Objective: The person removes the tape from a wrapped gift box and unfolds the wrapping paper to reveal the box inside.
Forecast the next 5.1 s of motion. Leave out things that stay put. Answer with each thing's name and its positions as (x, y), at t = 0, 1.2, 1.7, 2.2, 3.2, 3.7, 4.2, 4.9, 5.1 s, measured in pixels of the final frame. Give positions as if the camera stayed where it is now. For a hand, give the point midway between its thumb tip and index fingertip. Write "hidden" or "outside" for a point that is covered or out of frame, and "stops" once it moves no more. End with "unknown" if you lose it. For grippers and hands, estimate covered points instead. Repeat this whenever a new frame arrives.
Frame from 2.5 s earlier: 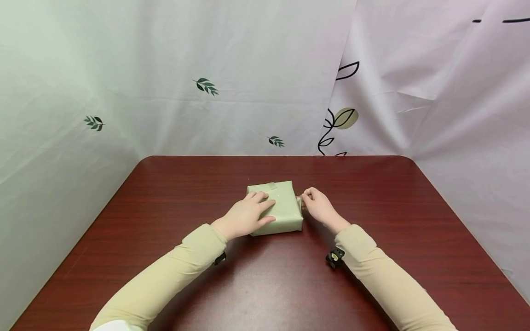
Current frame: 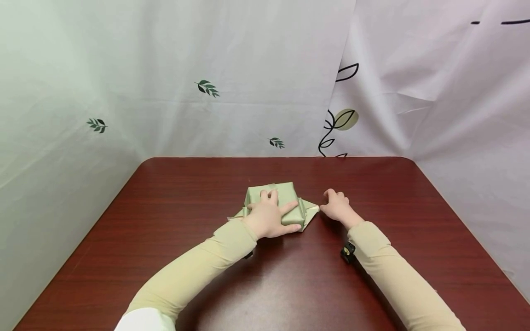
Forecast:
green wrapping paper with cream inside: (277, 208) (277, 208) (277, 207) (277, 208) (277, 209) (277, 209) (277, 211) (278, 217) (276, 219)
left hand: (297, 216) (294, 215) (283, 211) (265, 210) (261, 205) (263, 206) (263, 213) (261, 220) (260, 220)
right hand: (322, 202) (296, 201) (294, 203) (293, 203) (287, 197) (288, 199) (289, 203) (293, 217) (294, 220)

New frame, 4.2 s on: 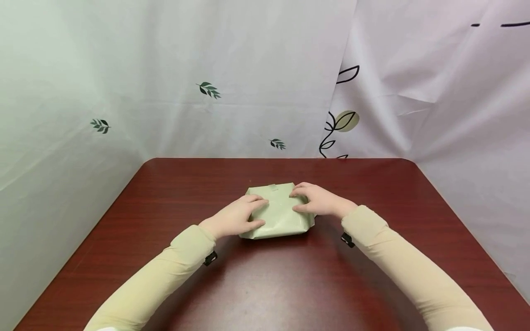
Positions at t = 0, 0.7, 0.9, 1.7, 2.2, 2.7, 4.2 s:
green wrapping paper with cream inside: (277, 211) (277, 218) (276, 220) (276, 222) (276, 227) (278, 234) (277, 240)
right hand: (288, 204) (293, 218) (293, 221) (297, 229) (300, 253) (300, 288) (292, 284)

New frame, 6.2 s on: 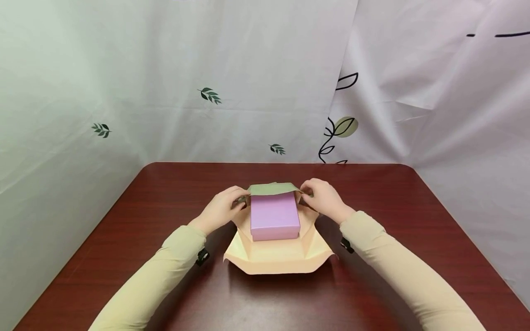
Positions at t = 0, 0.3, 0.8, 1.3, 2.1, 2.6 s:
green wrapping paper with cream inside: (277, 232) (277, 230) (277, 224) (277, 219) (276, 214) (276, 210)
left hand: (243, 200) (238, 193) (238, 181) (248, 194) (244, 202) (242, 210)
right hand: (299, 195) (306, 189) (299, 182) (299, 187) (306, 195) (304, 200)

